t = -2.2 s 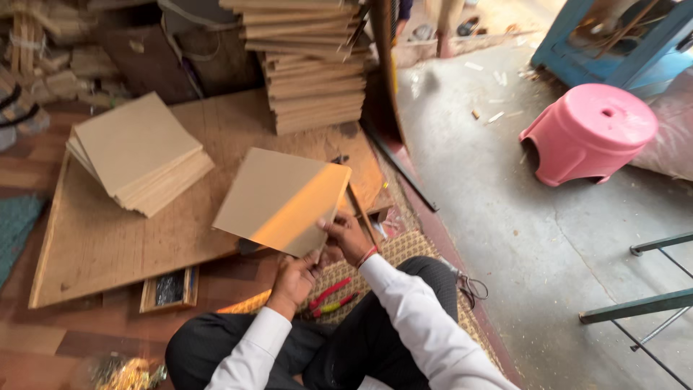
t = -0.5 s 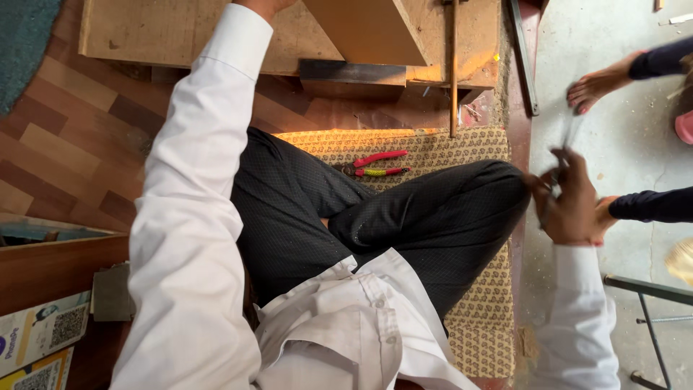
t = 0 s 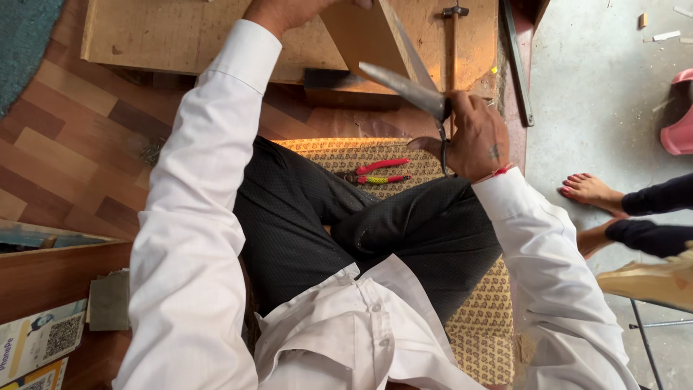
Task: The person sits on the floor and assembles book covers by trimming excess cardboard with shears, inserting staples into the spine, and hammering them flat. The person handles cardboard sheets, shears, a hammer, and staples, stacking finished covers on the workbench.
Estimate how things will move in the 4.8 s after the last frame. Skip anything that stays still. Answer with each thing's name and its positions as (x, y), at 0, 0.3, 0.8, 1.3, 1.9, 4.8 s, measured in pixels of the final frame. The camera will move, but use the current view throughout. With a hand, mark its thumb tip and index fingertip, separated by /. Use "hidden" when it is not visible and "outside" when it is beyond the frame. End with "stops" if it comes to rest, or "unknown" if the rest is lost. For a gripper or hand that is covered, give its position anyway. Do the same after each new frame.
square brown cardboard sheet: hidden (379, 48) (386, 43) (385, 45) (404, 54) (363, 37)
large black-handled metal shears: (428, 102) (439, 102) (437, 78) (439, 54) (493, 17) (404, 63)
right hand: (415, 149)/(452, 108) (416, 139)/(453, 122) (407, 113)/(446, 97) (399, 101)/(450, 80) (436, 73)/(464, 53) (371, 96)/(412, 71)

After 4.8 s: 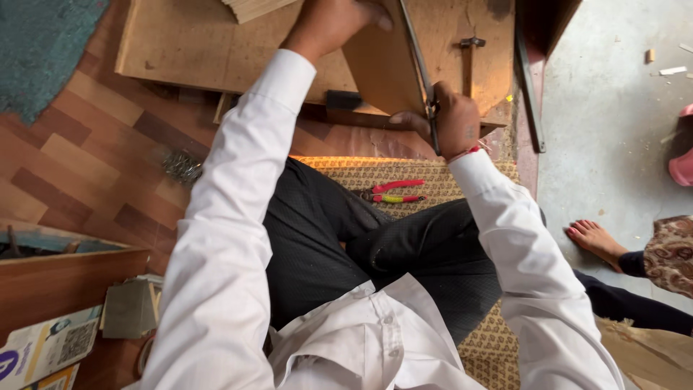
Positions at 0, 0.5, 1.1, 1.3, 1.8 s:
square brown cardboard sheet: (388, 63) (397, 66) (416, 62) (429, 79) (422, 96)
large black-handled metal shears: (426, 89) (445, 66) (539, 45) (559, 54) (568, 61)
left hand: (386, 20)/(380, 5) (408, 33)/outside (374, 21)/outside (379, 67)/(375, 56) (365, 79)/(367, 83)
right hand: (392, 118)/(432, 96) (405, 99)/(443, 79) (466, 78)/(493, 51) (491, 56)/(519, 42) (503, 76)/(512, 67)

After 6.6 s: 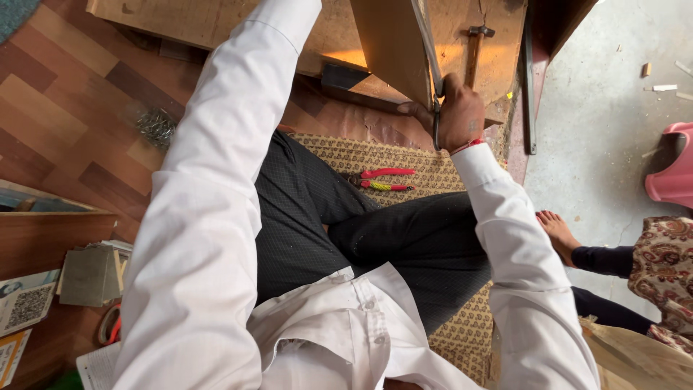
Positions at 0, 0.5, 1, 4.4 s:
large black-handled metal shears: (436, 81) (437, 46) (442, 30) (501, 148)
dark rectangular metal block: (363, 89) (363, 89) (363, 89) (349, 97)
right hand: (398, 109)/(444, 96) (399, 92)/(450, 60) (400, 75)/(455, 45) (373, 118)/(369, 115)

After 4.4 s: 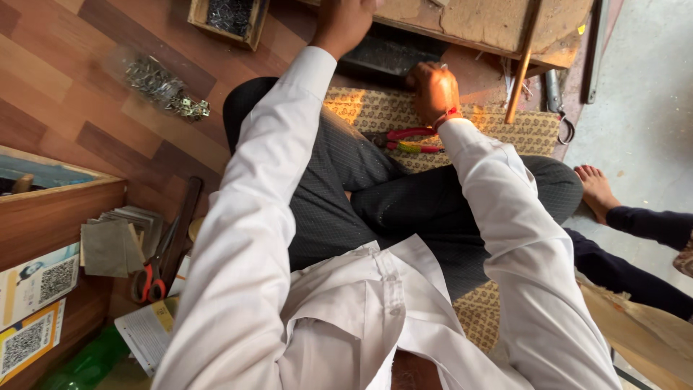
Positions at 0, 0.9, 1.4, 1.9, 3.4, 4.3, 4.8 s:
square brown cardboard sheet: hidden outside outside hidden (497, 2) (425, 4) (420, 12)
dark rectangular metal block: (388, 56) (410, 18) (412, 16) (395, 31) stops
right hand: (405, 65)/(400, 60) (435, 43)/(441, 1) (423, 29)/outside outside outside (452, 27)/(456, 12) (445, 12)/outside

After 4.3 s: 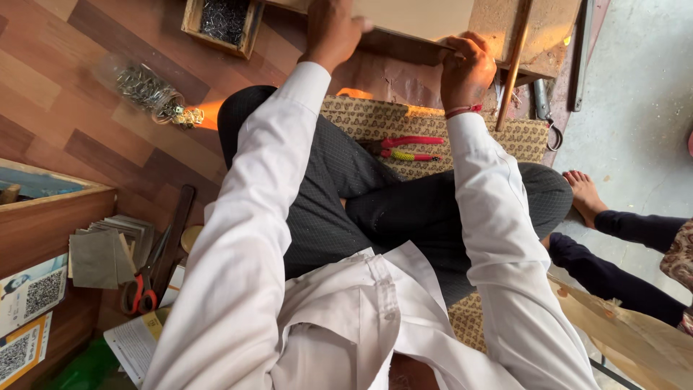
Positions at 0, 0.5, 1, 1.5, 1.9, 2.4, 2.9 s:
right hand: (443, 38)/(447, 23) (436, 24)/(447, 4) (452, 29)/(450, 10) (459, 43)/(463, 21) (452, 63)/(450, 48) (376, 90)/(376, 74) (426, 62)/(421, 75)

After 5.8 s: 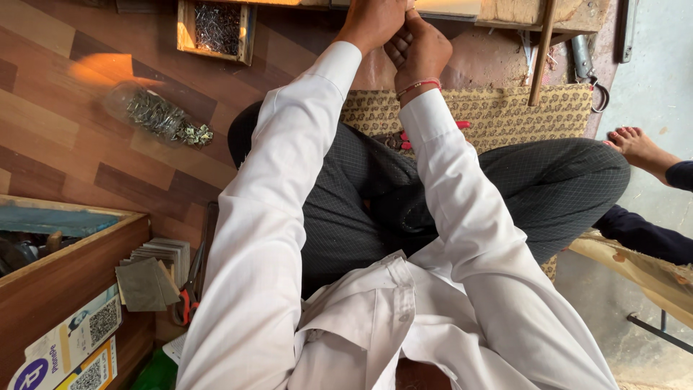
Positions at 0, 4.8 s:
wooden-handled hammer: (542, 49) (458, 85)
left hand: outside/(404, 5) (218, 29)/(219, 18)
right hand: outside (455, 114)/(450, 96)

